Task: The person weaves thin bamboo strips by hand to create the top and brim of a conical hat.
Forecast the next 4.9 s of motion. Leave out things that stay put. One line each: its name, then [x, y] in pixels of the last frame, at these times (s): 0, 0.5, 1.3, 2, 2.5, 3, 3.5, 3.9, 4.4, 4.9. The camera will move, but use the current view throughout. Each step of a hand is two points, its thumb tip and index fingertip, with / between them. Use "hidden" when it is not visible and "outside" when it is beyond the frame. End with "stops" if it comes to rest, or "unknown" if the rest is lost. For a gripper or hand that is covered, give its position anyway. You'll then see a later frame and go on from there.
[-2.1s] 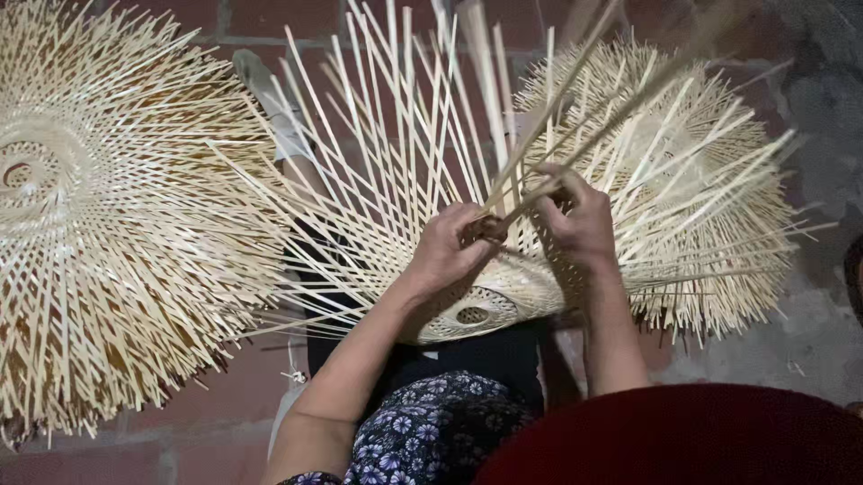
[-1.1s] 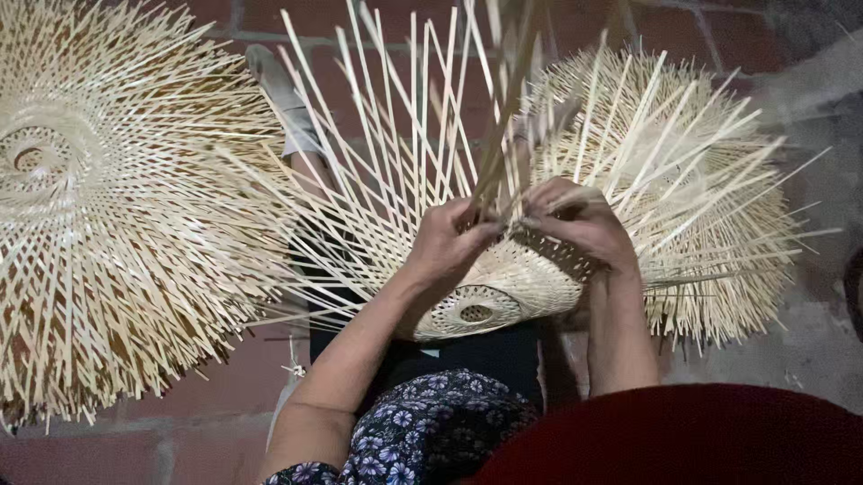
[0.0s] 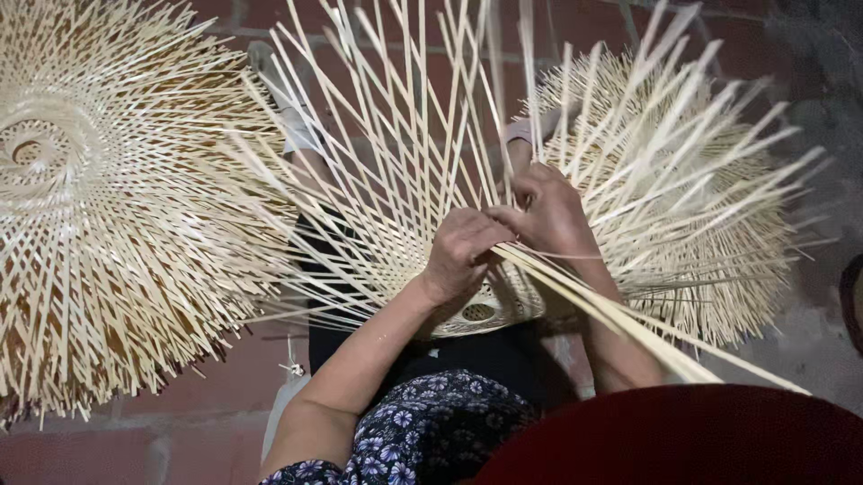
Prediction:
left hand: [520, 244]/[514, 239] [527, 245]/[522, 240] [515, 243]/[520, 235] [490, 233]/[450, 168] [491, 252]/[453, 171] [517, 244]/[501, 202] [518, 246]/[513, 240] [509, 232]/[504, 214] [502, 242]/[501, 236] [503, 242]/[503, 241]
right hand: [494, 212]/[506, 185] [496, 213]/[510, 197] [526, 190]/[530, 176] [537, 198]/[534, 185] [531, 192]/[532, 182] [538, 187]/[535, 174] [498, 226]/[508, 203] [554, 234]/[544, 224] [518, 186]/[521, 186] [505, 217]/[507, 211]

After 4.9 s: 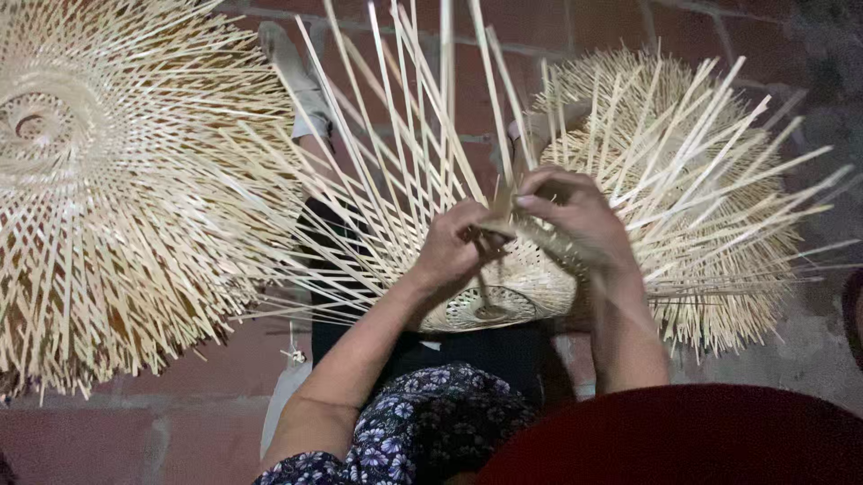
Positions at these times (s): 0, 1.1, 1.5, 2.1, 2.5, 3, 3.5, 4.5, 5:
partly woven bamboo hat with long loose strips: [510, 264] [505, 261] [504, 261] [504, 258] [496, 251] [642, 88] [449, 235] [447, 246] [447, 246]
left hand: [506, 236]/[506, 234] [513, 239]/[507, 240] [521, 246]/[511, 236] [498, 230]/[493, 225] [460, 217]/[432, 182] [650, 59]/[647, 37] [470, 204]/[457, 164] [475, 214]/[474, 212] [484, 225]/[477, 216]
right hand: [509, 210]/[512, 204] [504, 186]/[516, 175] [489, 218]/[492, 195] [518, 198]/[516, 183] [513, 193]/[518, 188] [760, 47]/[772, 30] [515, 175]/[527, 163] [491, 181]/[497, 180] [467, 198]/[468, 180]

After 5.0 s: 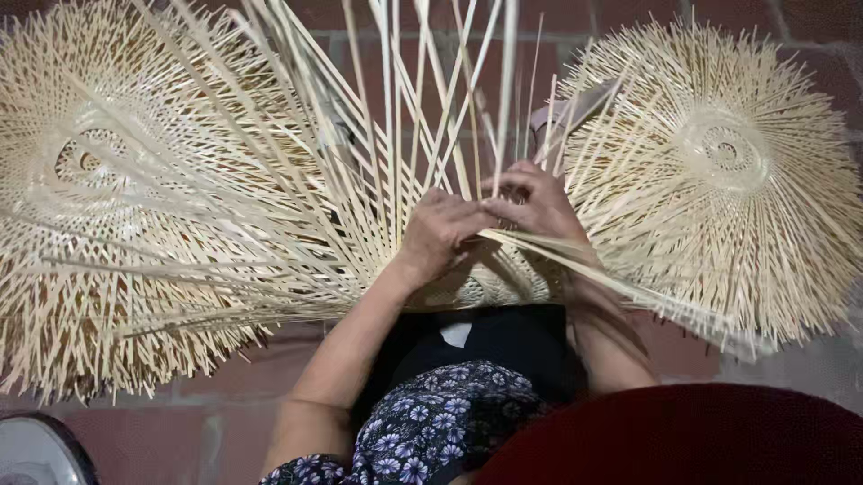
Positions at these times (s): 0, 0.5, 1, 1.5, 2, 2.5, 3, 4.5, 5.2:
left hand: [498, 233]/[490, 223] [505, 249]/[496, 227] [484, 220]/[474, 204] [484, 226]/[487, 217] [478, 218]/[482, 206] [486, 222]/[483, 216] [492, 226]/[492, 219] [474, 205]/[458, 171] [493, 239]/[477, 191]
right hand: [480, 205]/[480, 186] [483, 205]/[494, 182] [531, 204]/[531, 212] [508, 192]/[513, 180] [501, 203]/[506, 202] [499, 179]/[512, 156] [477, 208]/[475, 175] [511, 184]/[508, 186] [509, 176]/[508, 178]

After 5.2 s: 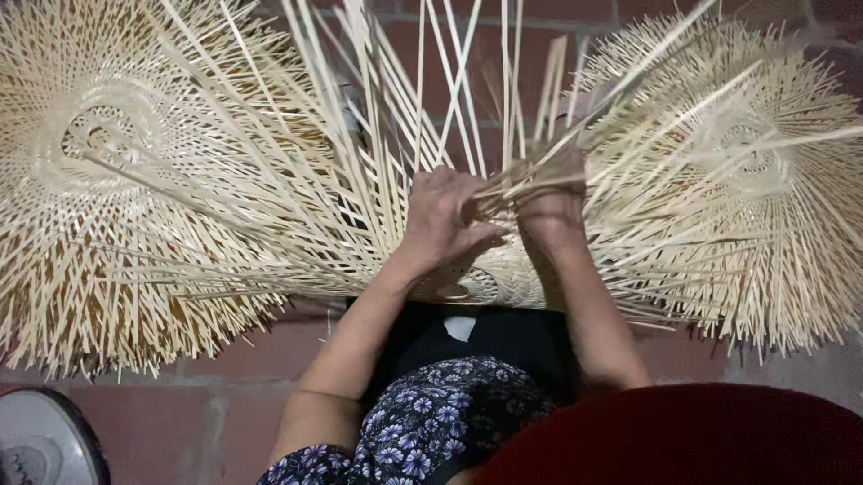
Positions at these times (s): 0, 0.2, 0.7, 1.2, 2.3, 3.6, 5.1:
left hand: [505, 232]/[491, 182] [490, 223]/[487, 187] [498, 217]/[495, 211] [505, 223]/[493, 216] [480, 211]/[487, 199] [494, 214]/[490, 208] [459, 209]/[427, 172]
right hand: [524, 167]/[522, 169] [538, 166]/[534, 166] [502, 174]/[508, 169] [499, 186]/[495, 178] [519, 176]/[519, 173] [506, 180]/[506, 180] [511, 177]/[506, 168]

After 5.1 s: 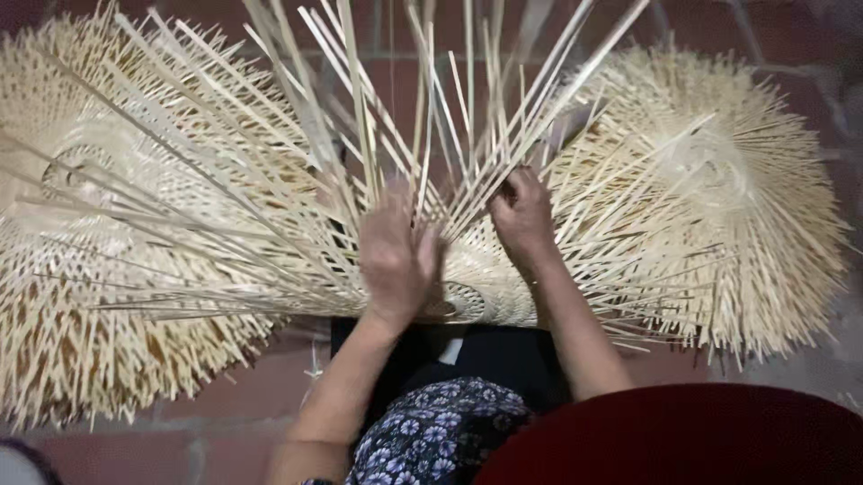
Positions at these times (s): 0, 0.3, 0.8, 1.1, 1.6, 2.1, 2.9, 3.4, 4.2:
left hand: [441, 227]/[408, 192] [434, 214]/[417, 199] [482, 239]/[453, 209] [478, 248]/[457, 217] [486, 245]/[478, 233] [470, 227]/[458, 204] [482, 238]/[476, 232] [486, 242]/[477, 230] [468, 230]/[468, 210]
right hand: [491, 193]/[485, 185] [500, 193]/[494, 196] [516, 195]/[513, 198] [518, 176]/[519, 147] [480, 218]/[484, 201] [541, 224]/[534, 220] [475, 215]/[484, 187] [462, 200]/[499, 133] [503, 179]/[499, 158]

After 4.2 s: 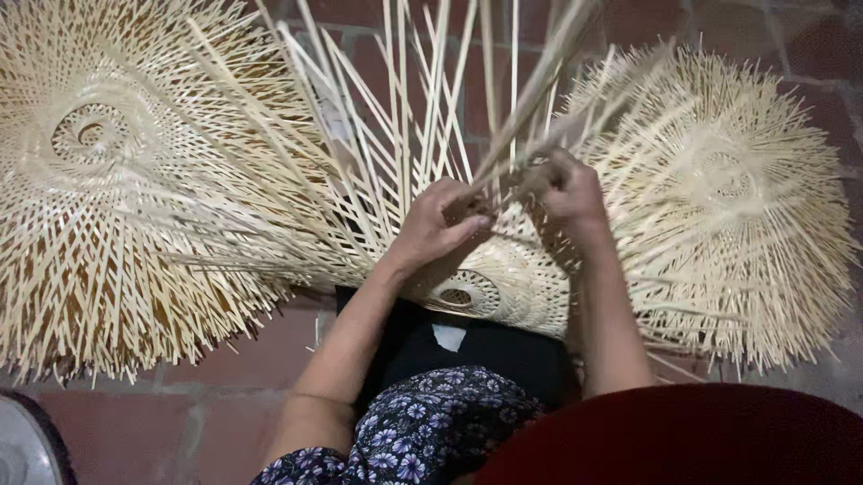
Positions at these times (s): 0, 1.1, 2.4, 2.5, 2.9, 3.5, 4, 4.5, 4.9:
left hand: [486, 225]/[487, 206] [503, 234]/[500, 225] [484, 225]/[478, 193] [481, 226]/[474, 205] [478, 218]/[477, 200] [484, 222]/[483, 211] [489, 216]/[485, 204] [472, 200]/[438, 148] [467, 209]/[433, 171]
right hand: [525, 177]/[521, 156] [497, 198]/[490, 187] [532, 204]/[529, 196] [526, 199]/[523, 193] [517, 185]/[521, 177] [509, 186]/[504, 158] [539, 169]/[544, 144] [556, 156]/[558, 146] [540, 181]/[554, 157]

